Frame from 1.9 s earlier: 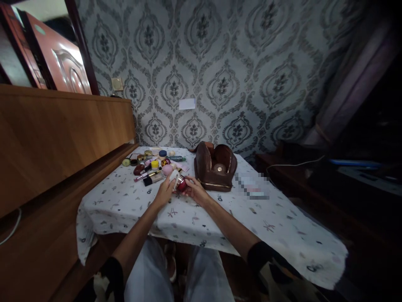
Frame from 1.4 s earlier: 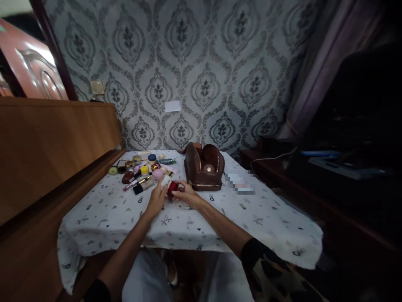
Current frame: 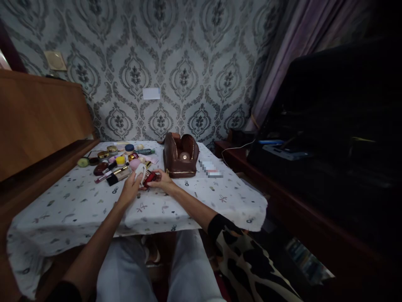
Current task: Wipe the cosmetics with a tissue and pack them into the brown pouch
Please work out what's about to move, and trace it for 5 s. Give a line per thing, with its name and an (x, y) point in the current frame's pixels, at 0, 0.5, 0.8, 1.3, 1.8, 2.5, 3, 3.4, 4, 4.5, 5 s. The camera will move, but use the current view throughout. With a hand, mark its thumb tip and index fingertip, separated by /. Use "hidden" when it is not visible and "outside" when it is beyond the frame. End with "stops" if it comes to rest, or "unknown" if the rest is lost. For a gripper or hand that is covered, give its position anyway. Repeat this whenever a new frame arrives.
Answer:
white tissue: (140, 172) (142, 171) (139, 171) (139, 170) (140, 173) (149, 175) (140, 171) (148, 183) stops
left hand: (143, 174)/(144, 168) (145, 175)/(146, 169) (142, 173)/(144, 171) (142, 172)/(145, 174) (141, 174)/(143, 169) (144, 179)/(150, 171) (137, 176)/(140, 167) (140, 183)/(148, 179) (144, 180)/(144, 180) unknown
right hand: (147, 184)/(151, 173) (149, 174)/(152, 173) (148, 178)/(152, 173) (150, 177)/(151, 174) (149, 179)/(149, 172) (155, 169)/(155, 170) (150, 176)/(152, 173) (157, 169)/(156, 168) (150, 176)/(151, 171) (152, 173)/(154, 171) (147, 168)/(146, 170)

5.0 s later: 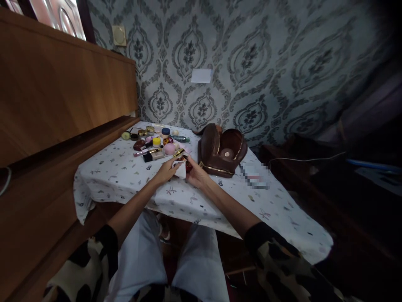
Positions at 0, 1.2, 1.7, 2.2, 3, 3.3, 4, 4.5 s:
red cosmetic jar with gold lid: (187, 164) (180, 166) (180, 165) (178, 164) (180, 164) (182, 165) (180, 163) (178, 166)
white tissue: (180, 169) (170, 165) (170, 166) (166, 157) (174, 156) (174, 158) stops
left hand: (181, 162)/(184, 159) (172, 155)/(174, 162) (172, 155)/(173, 162) (164, 151)/(167, 150) (177, 158)/(174, 159) (176, 157)/(176, 158) (177, 160)/(174, 154) (175, 156)/(176, 158)

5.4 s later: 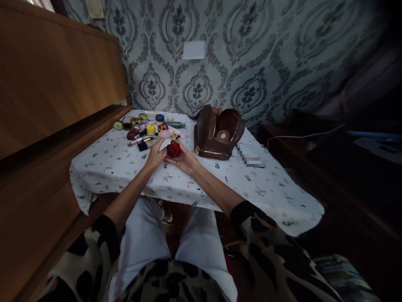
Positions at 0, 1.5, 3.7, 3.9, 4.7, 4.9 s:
red cosmetic jar with gold lid: (173, 149) (164, 155) hidden (215, 123) stops
white tissue: (165, 145) (161, 146) (169, 154) (169, 153) (153, 133) (139, 115)
left hand: (166, 147)/(169, 138) (166, 149)/(170, 146) (175, 150)/(173, 148) (174, 150)/(172, 148) (152, 125)/(153, 127) (138, 108)/(139, 107)
right hand: (180, 143)/(171, 145) (170, 151)/(170, 145) (220, 92)/(217, 90) (197, 133)/(190, 131) (177, 145)/(176, 147) (169, 135)/(167, 140)

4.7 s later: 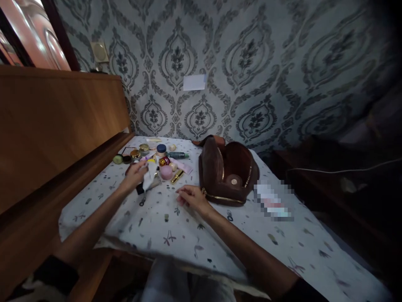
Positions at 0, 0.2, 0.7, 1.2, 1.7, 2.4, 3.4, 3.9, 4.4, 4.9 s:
white tissue: (150, 175) (137, 149) (146, 152) (157, 161) (177, 177) (178, 180) (169, 192) (170, 187) (169, 183) (171, 182)
frosted jar with gold lid: (144, 149) (144, 149) (154, 158) (167, 169) (186, 185) (188, 182) (184, 187) (184, 184) (181, 185) (184, 181)
left hand: (149, 168)/(151, 167) (136, 144)/(138, 141) (151, 148)/(147, 144) unknown
right hand: (177, 193)/(176, 194) (167, 182)/(165, 184) (177, 181)/(170, 185) (182, 172)/(170, 178) (187, 179)/(175, 183) (182, 186)/(186, 178) (179, 191)/(181, 180) (179, 190)/(185, 176) (176, 194)/(180, 179) (187, 184)/(187, 177)

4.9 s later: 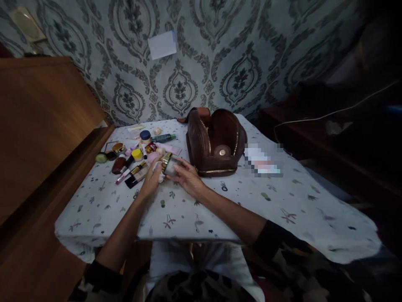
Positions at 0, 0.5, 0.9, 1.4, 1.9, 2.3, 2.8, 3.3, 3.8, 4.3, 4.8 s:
white tissue: (159, 169) (160, 168) (168, 171) (165, 170) (170, 176) (163, 172) (169, 176) (167, 174) (161, 172) (164, 173) (166, 175)
frosted jar with gold lid: (170, 165) (171, 167) (176, 165) (174, 166) (178, 165) (174, 168) (178, 164) (176, 163) (173, 169) (176, 166) (178, 163)
right hand: (174, 167)/(174, 159) (171, 169)/(173, 165) (177, 161)/(177, 162) (177, 160)/(174, 162) (180, 156)/(177, 157) (176, 161)/(174, 162) (180, 157)/(176, 158) (178, 158)/(176, 160) (173, 163)/(172, 162) (176, 160)/(174, 161) (177, 159)/(177, 160)

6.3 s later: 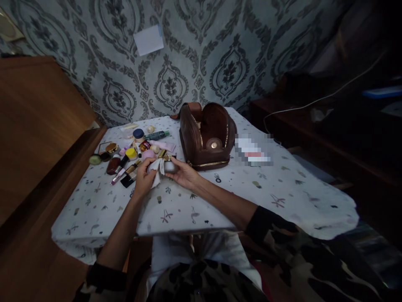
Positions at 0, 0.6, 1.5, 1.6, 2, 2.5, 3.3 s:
left hand: (157, 168)/(159, 163) (158, 168)/(160, 164) (161, 167)/(162, 162) (161, 165)/(162, 161) (161, 164)/(163, 161) (157, 161)/(159, 159) (165, 168)/(162, 153)
right hand: (169, 158)/(168, 158) (170, 156)/(169, 156) (175, 150)/(170, 154) (173, 152)/(168, 155) (171, 153)/(167, 156) (167, 159)/(167, 153) (166, 163)/(172, 163)

